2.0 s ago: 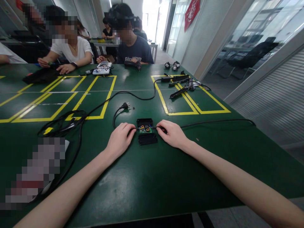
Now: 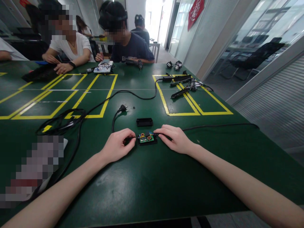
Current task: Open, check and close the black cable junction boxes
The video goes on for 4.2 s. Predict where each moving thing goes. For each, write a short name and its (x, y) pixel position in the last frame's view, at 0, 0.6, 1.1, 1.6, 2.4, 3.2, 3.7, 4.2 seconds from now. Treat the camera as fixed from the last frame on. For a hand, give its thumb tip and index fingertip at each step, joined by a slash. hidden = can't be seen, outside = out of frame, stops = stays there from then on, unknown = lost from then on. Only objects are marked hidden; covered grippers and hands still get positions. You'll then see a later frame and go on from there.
left hand: (134, 139)/(135, 141) (134, 140)/(135, 143) (135, 140)/(140, 139) (136, 139)/(140, 139) (137, 137)/(141, 135) (136, 135)/(139, 130) (139, 140)/(142, 129) (139, 140)/(142, 131)
right hand: (160, 135)/(153, 134) (161, 137)/(151, 136) (157, 143)/(151, 138) (156, 143)/(151, 138) (155, 139)/(151, 134) (157, 137)/(150, 129) (155, 133)/(151, 129) (155, 127)/(155, 130)

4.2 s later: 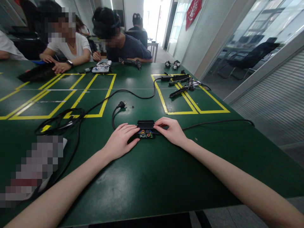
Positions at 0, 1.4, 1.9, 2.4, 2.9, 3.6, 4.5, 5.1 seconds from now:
black junction box lid: (146, 125) (146, 126) (147, 128) (147, 130) (146, 131) (147, 132) (146, 132) (147, 135)
right hand: (154, 126)/(154, 129) (154, 129)/(152, 123) (154, 129)/(153, 128) (155, 131)/(154, 129) (156, 134)/(153, 132) (158, 137)/(149, 131) (155, 139)/(149, 132) (154, 139)/(148, 134)

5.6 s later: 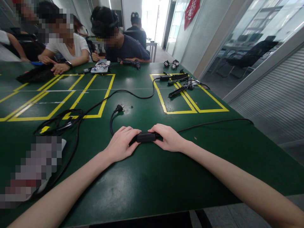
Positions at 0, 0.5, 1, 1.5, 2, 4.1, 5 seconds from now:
black cable junction box with circuit board: (146, 137) (147, 137) (147, 139) (147, 139) (148, 143) (217, 100) (210, 106)
black junction box lid: (146, 136) (147, 136) (147, 137) (147, 138) (148, 142) (217, 98) (208, 104)
left hand: (139, 141)/(141, 136) (142, 142)/(140, 138) (143, 143)/(145, 132) (145, 142)/(144, 136) (145, 145)/(145, 139) (136, 141)/(139, 137) (136, 141)/(139, 137)
right hand: (153, 139)/(149, 136) (148, 142)/(149, 136) (147, 143)/(148, 136) (148, 143)/(146, 135) (151, 152)/(149, 141) (212, 103)/(221, 102) (207, 107)/(211, 106)

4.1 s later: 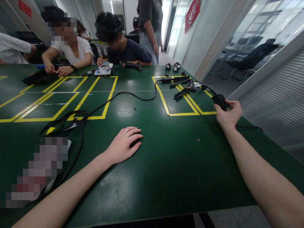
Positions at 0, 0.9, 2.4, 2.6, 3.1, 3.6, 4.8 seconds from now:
black cable junction box with circuit board: (219, 103) (212, 108) (209, 109) (209, 109) (218, 107) hidden (151, 135)
black junction box lid: (219, 100) (210, 106) hidden hidden (206, 109) hidden (147, 127)
left hand: (140, 143)/(143, 139) (140, 143)/(143, 139) (139, 143)/(143, 139) (140, 143)/(143, 139) (139, 143)/(143, 139) (139, 143)/(144, 139) (143, 145)/(146, 131)
right hand: (214, 105)/(224, 104) (209, 109)/(213, 109) (207, 111)/(210, 111) (206, 111)/(209, 110) (212, 109)/(216, 105) unknown

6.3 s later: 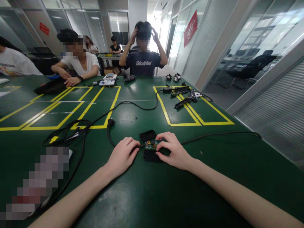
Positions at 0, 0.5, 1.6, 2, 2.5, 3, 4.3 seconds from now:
left hand: (137, 148)/(140, 147) (135, 145)/(138, 145) (134, 143)/(137, 143) (134, 147)/(137, 149) (134, 150)/(136, 153) (135, 151)/(136, 153) (136, 150)/(139, 151)
right hand: (157, 152)/(157, 152) (156, 159)/(151, 148) (164, 141)/(161, 143) (165, 146)/(162, 147) (165, 148)/(159, 146) (164, 149)/(151, 146) (158, 156)/(159, 152)

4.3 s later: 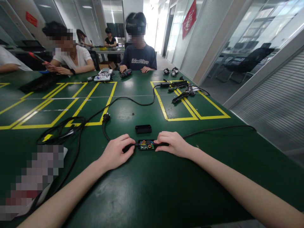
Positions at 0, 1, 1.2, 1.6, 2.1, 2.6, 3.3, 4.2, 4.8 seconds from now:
black cable junction box with circuit board: (147, 145) (146, 139) (146, 139) (147, 143) stops
black junction box lid: (143, 129) (143, 129) (143, 129) (146, 133) (147, 133) (147, 134) (147, 135) (147, 139) (147, 141)
left hand: (133, 146)/(135, 147) (137, 145)/(139, 131) (139, 148)/(141, 132) (139, 148)/(142, 137) (138, 148)/(142, 138) (137, 148)/(140, 138) (136, 147)/(140, 132) (136, 147)/(138, 138) (137, 148)/(138, 145)
right hand: (155, 151)/(156, 146) (154, 139)/(150, 132) (153, 139)/(147, 130) (153, 135)/(152, 136) (154, 136)/(150, 129) (154, 136)/(151, 131) (154, 137)/(153, 133) (156, 142)/(152, 138) (155, 149)/(151, 142)

